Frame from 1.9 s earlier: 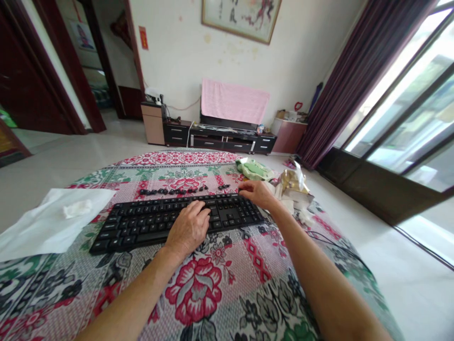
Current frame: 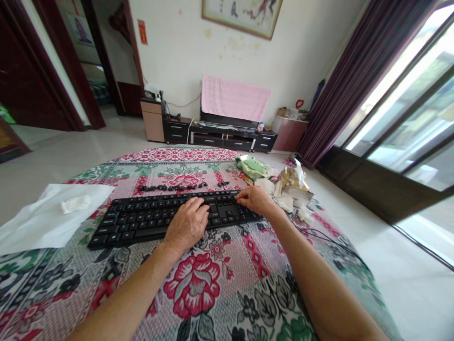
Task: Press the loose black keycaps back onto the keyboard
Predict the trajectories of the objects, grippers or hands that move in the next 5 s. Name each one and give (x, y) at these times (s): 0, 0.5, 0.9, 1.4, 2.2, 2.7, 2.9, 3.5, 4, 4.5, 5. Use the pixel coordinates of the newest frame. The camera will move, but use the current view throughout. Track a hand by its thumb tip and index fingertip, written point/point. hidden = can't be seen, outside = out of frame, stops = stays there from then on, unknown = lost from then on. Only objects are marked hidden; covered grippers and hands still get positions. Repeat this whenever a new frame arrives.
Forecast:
black keycap: (228, 184) (228, 184) (228, 184) (226, 182) (228, 184) (228, 185) (231, 182) (237, 191) (236, 193) (233, 195) (233, 196)
right hand: (241, 201)/(235, 202) (240, 201)/(235, 204) (234, 182)/(230, 182) (230, 184)/(226, 184) (232, 185)/(229, 185) (233, 187)/(229, 186) (234, 185)/(231, 185) (241, 195)/(235, 192) (242, 197)/(235, 194) (238, 199)/(230, 195) (238, 198)/(230, 193)

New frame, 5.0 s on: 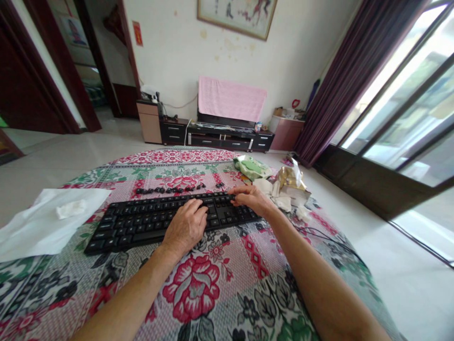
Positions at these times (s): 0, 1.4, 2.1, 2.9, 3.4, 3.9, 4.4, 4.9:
black keycap: (231, 197) (228, 201) (229, 204) (231, 206) (229, 202) (229, 203) (229, 203) hidden
right hand: (236, 199)/(228, 194) (233, 203)/(226, 201) (236, 206)/(228, 206) (237, 210)/(232, 210) (233, 203)/(228, 203) (233, 204)/(231, 207) stops

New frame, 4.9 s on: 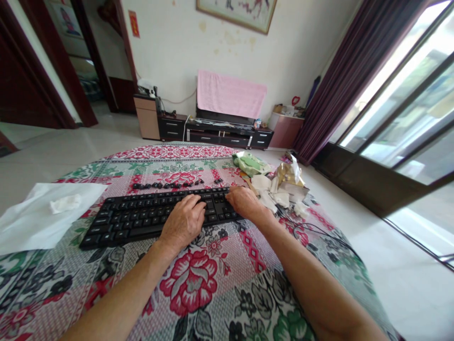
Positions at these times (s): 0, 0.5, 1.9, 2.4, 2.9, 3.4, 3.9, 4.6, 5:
black keycap: (220, 181) (220, 181) (224, 182) (222, 187) (219, 191) (222, 189) (221, 194) (221, 198) (222, 199)
left hand: (204, 212)/(207, 204) (203, 211)/(207, 203) (194, 205)/(197, 199) stops
right hand: (229, 199)/(231, 203) (235, 195)/(229, 198) (227, 183)/(224, 180) (225, 189)/(221, 186) (223, 193)/(218, 188) (227, 191)/(221, 187) (227, 195)/(222, 196) (226, 196)/(223, 199) (225, 196)/(224, 199)

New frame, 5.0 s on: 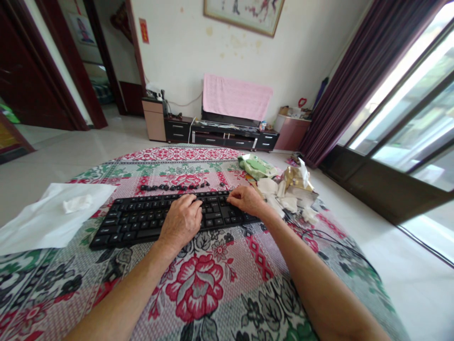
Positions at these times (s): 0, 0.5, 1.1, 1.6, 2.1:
right hand: (231, 199)/(230, 202) (232, 202)/(233, 206) (232, 201)/(233, 206) (231, 201)/(233, 206) (233, 189)/(230, 192)

